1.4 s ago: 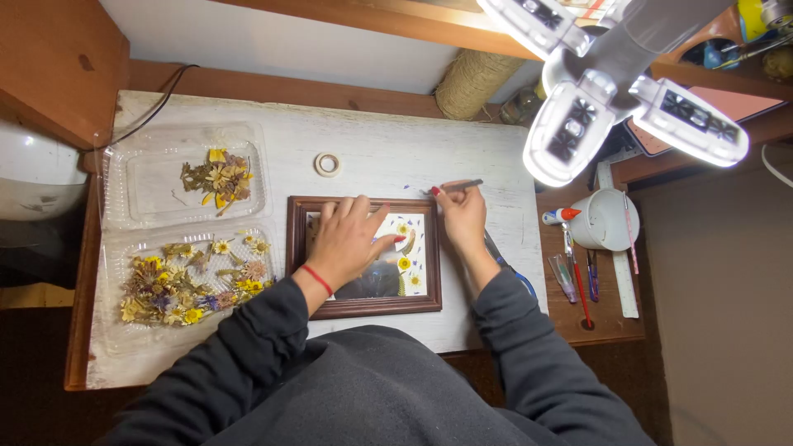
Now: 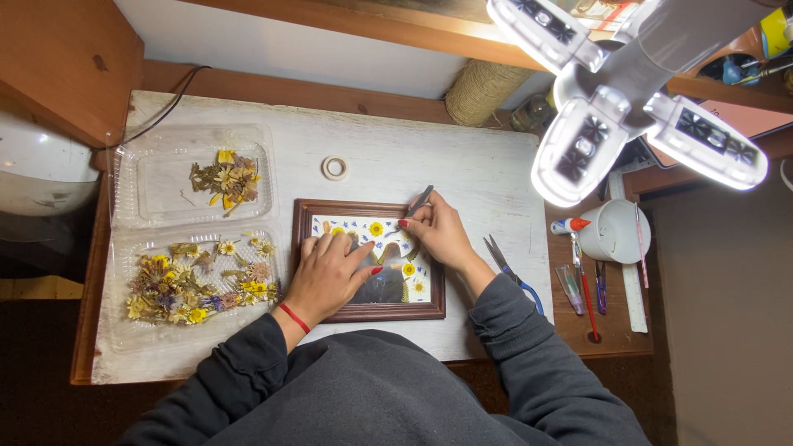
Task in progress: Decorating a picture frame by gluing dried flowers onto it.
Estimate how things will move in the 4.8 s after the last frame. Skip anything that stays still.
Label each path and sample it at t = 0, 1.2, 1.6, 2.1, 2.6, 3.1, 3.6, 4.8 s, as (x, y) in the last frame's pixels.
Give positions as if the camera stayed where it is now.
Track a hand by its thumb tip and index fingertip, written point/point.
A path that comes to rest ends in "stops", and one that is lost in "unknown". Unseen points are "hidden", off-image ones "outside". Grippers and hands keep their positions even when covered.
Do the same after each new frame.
metal tweezers: (414, 209) (412, 212) (420, 209) (391, 245) (388, 238) (434, 160) (432, 166) (434, 218)
small roll of white tape: (335, 167) (335, 167) (335, 167) (335, 167) (335, 167) (331, 164) (331, 162) (349, 403)
left hand: (373, 272)/(370, 245) (388, 274)/(382, 244) (388, 275)/(383, 246) (353, 260)/(335, 223) (333, 224)/(332, 209) (318, 177)/(330, 174) (332, 174)/(334, 165) (369, 405)/(355, 382)
right hand: (406, 223)/(415, 214) (403, 226)/(412, 216) (411, 220)/(416, 210) (394, 257)/(395, 243) (394, 248)/(395, 241) (433, 167)/(438, 163) (430, 173)/(434, 166) (370, 387)/(364, 371)

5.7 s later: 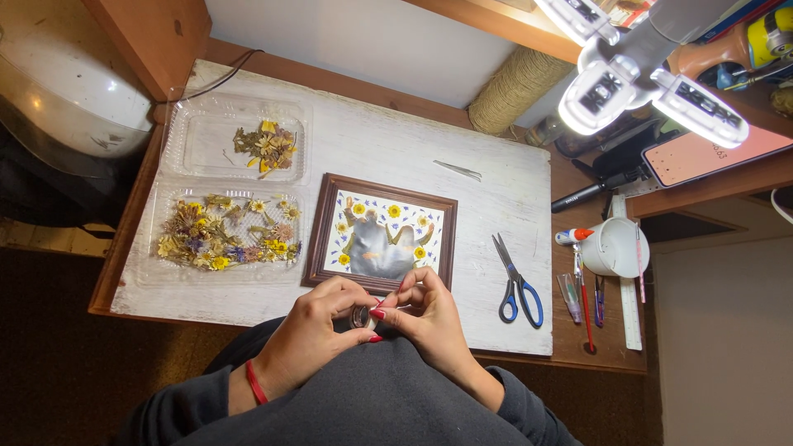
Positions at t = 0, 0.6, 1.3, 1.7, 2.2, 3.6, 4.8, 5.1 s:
small roll of white tape: (363, 317) (369, 312) (369, 292) (366, 287) (374, 300) (374, 309) (375, 312) (379, 305)
blue-handled scissors: (514, 276) (514, 276) (512, 274) (512, 274) (450, 316) (441, 306) (435, 325) (438, 321)
left hand: (374, 338)/(378, 307) (379, 330)/(381, 300) (369, 305)/(373, 280) (364, 300)/(368, 273) (372, 314)/(378, 288) (376, 323)/(381, 298) (374, 324)/(378, 306) (374, 319)/(384, 292)
right hand: (381, 310)/(399, 292) (400, 301)/(410, 275) (514, 298)/(527, 283) (512, 305)/(532, 287) (480, 345)/(457, 299) (462, 334)/(446, 289) (455, 356)/(438, 320) (452, 357)/(435, 321)

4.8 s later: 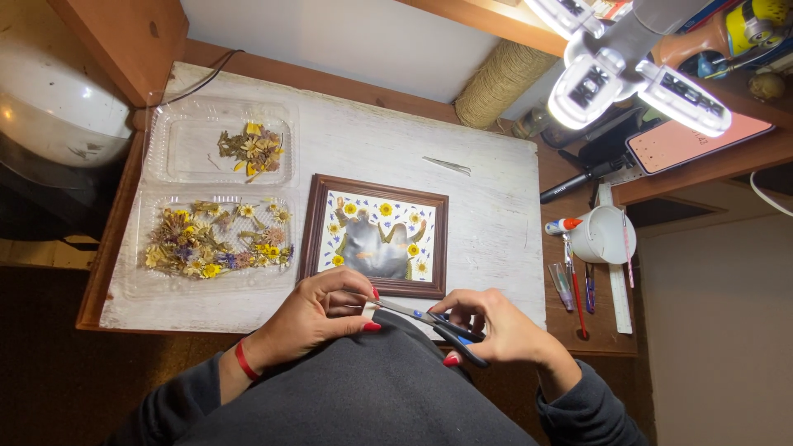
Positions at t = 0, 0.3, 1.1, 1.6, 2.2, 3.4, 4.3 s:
small roll of white tape: (369, 310) (371, 304) (351, 141) stops
blue-handled scissors: (430, 320) (433, 315) (506, 260) (505, 249) (504, 264) stops
left hand: (369, 321)/(372, 304) (368, 317)/(378, 289) (369, 146)/(373, 120) (388, 169)/(405, 169) (396, 252)/(429, 250) (386, 272)/(429, 267) (385, 272)/(428, 259)
right hand: (451, 349)/(433, 314) (448, 350)/(430, 315) (499, 286)/(526, 262) (496, 263)/(504, 246) (449, 258)/(475, 244) (435, 273)/(458, 270) (446, 259)/(474, 254)

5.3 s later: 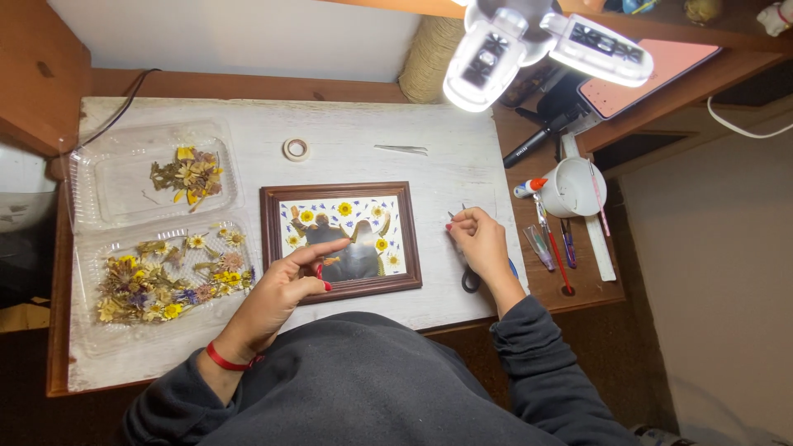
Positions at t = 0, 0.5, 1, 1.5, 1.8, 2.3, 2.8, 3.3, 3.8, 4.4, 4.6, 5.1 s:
metal tweezers: (403, 149) (398, 140) (398, 127) (362, 155) (361, 161) (356, 161) (359, 157) (354, 160) (365, 133) (360, 132) (378, 127) (374, 162)
left hand: (325, 287)/(347, 245) (310, 272)/(326, 227) (350, 243)/(340, 194) (355, 226)/(338, 176) (356, 228)/(341, 175) (358, 232)/(342, 179) (358, 231)/(348, 180) (358, 231)/(351, 183) (329, 200)/(319, 161) (296, 194)/(300, 172) (278, 188)/(304, 173) (276, 188)/(326, 172)
right hand: (451, 226)/(455, 222) (411, 158)/(411, 137) (409, 136)/(408, 133) (365, 166)/(366, 159) (362, 170)/(366, 163) (360, 171)/(361, 164) (362, 169)/(363, 162) (358, 171)/(358, 163) (370, 143)/(370, 137) (365, 139)/(368, 133) (380, 133)/(381, 134) (366, 169)/(369, 165)

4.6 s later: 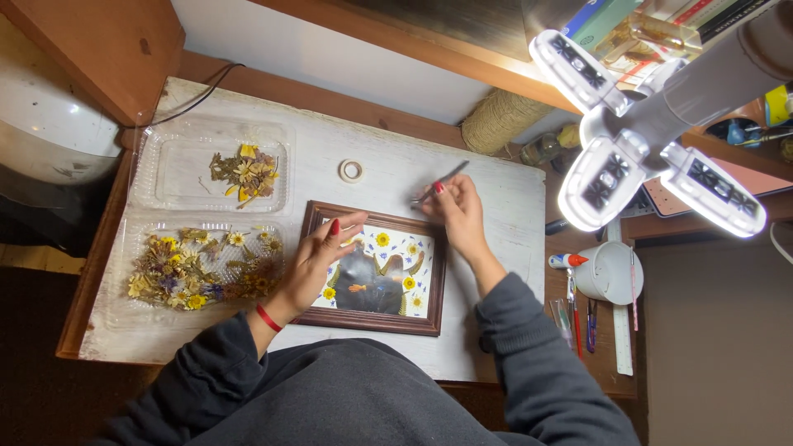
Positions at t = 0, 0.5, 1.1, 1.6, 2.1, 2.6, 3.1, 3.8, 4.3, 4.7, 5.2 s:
metal tweezers: (441, 182) (433, 222) (435, 224) (436, 226) (435, 207) (391, 201) (384, 206) (377, 211) (377, 212) (376, 211) (384, 212)
left hand: (338, 229)/(362, 214) (343, 239)/(388, 225) (348, 243)/(390, 228) (350, 242)/(390, 229) (371, 261)/(373, 227) (365, 265)/(369, 248) (378, 265)/(383, 244) (387, 270)/(385, 244) stops
right hand: (441, 188)/(441, 187) (424, 227)/(427, 221) (423, 228)/(426, 225) (423, 230)/(426, 224) (422, 220)/(423, 212) (395, 218)/(392, 217) (393, 220)/(391, 220) (389, 220)/(387, 219) (390, 222)/(386, 219) (390, 222)/(385, 219) (393, 223)/(393, 221)

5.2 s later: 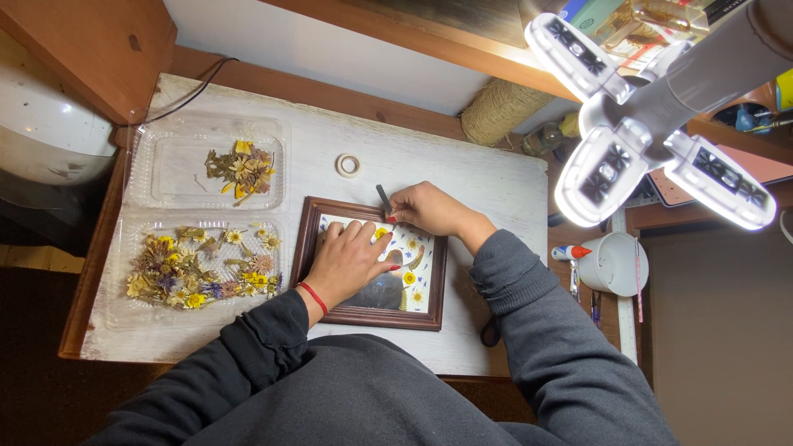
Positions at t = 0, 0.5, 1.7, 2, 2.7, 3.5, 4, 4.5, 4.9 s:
metal tweezers: (387, 206) (394, 207) (431, 177) (425, 177) (411, 201) (405, 205) stops
tiny blue petal: hidden hidden (413, 202) (411, 203) (400, 229) stops
left hand: (393, 267)/(388, 234) (393, 267)/(387, 235) (382, 254)/(377, 224) (375, 256)/(369, 229) (377, 262)/(372, 234) (378, 264)/(372, 238) (392, 266)/(388, 234) stops
right hand: (395, 217)/(395, 215) (398, 222)/(401, 219) (427, 190)/(430, 187) (422, 191)/(425, 189) (409, 215)/(415, 217) (404, 218)/(412, 218) stops

